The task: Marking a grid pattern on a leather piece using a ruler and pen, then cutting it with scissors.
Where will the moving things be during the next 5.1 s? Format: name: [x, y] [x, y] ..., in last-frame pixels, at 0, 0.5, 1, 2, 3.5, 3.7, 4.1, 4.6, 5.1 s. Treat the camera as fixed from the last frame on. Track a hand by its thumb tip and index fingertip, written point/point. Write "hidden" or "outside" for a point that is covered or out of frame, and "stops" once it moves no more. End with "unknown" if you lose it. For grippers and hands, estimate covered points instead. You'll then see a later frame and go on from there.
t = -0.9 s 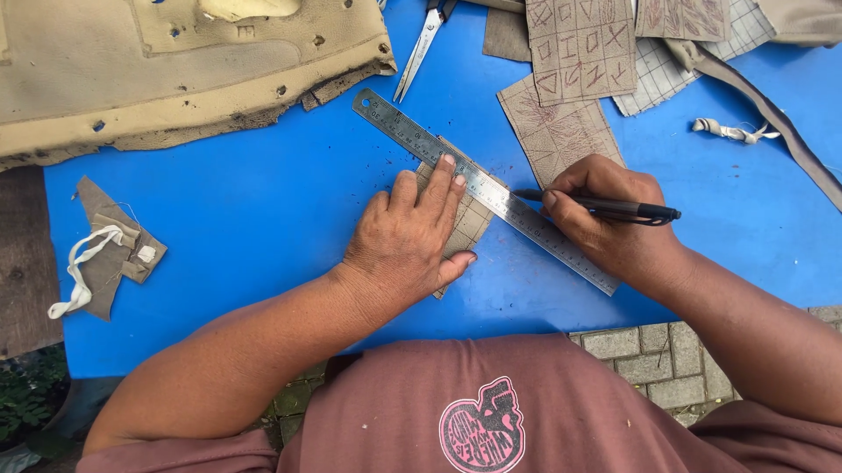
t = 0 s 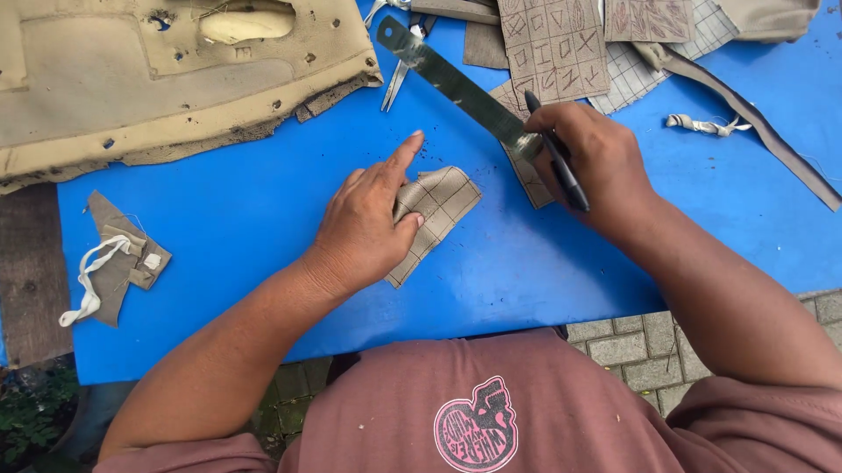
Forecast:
grid-marked leather piece: [432, 217] [435, 181] [478, 156] [411, 200] [414, 229] [404, 206] [430, 215] [402, 192] [398, 210]
steel ruler: [487, 112] [466, 104] stops
black pen: [558, 154] [538, 140] [563, 94] [531, 78] [552, 84] stops
scissors with black and green handles: [414, 39] [414, 39] [414, 39] [414, 39] hidden outside [420, 130] [392, 143] [416, 152]
left hand: [410, 217]/[417, 129] [430, 206]/[406, 114] [422, 198]/[411, 131] [408, 181]/[417, 172] [421, 211]/[431, 193] [397, 191]/[406, 190] [419, 221]/[421, 213] [372, 176]/[400, 141] [394, 186]/[407, 168]
right hand: [545, 138]/[534, 123] [512, 139]/[478, 126] [513, 120]/[522, 80] [571, 48]/[540, 37] unknown

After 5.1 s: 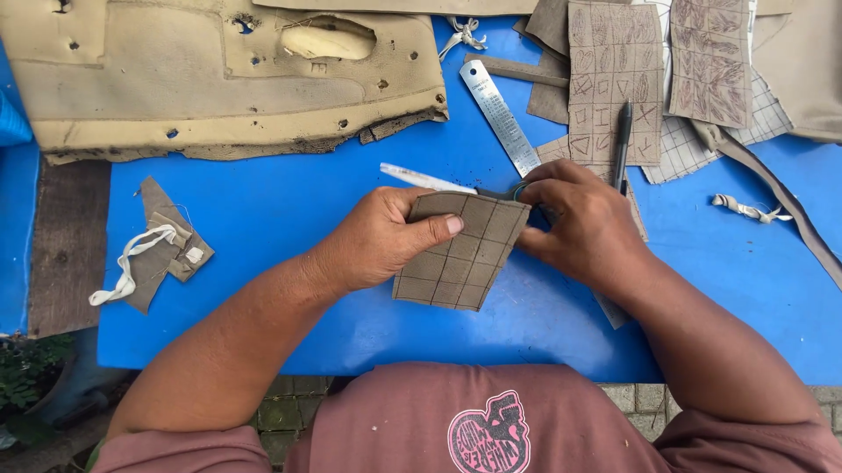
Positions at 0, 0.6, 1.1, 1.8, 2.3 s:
grid-marked leather piece: [458, 250] [442, 261] [422, 234] stops
scissors with black and green handles: [479, 193] [497, 216] [516, 205] stops
left hand: [459, 227]/[472, 210] [457, 257]/[467, 240] [441, 207]/[446, 204] [438, 202]/[443, 199] [437, 202]/[438, 198]
right hand: [512, 220]/[522, 203] [540, 255]/[533, 257] [550, 275]/[580, 239] [556, 273]/[577, 236] [558, 275]/[580, 236]

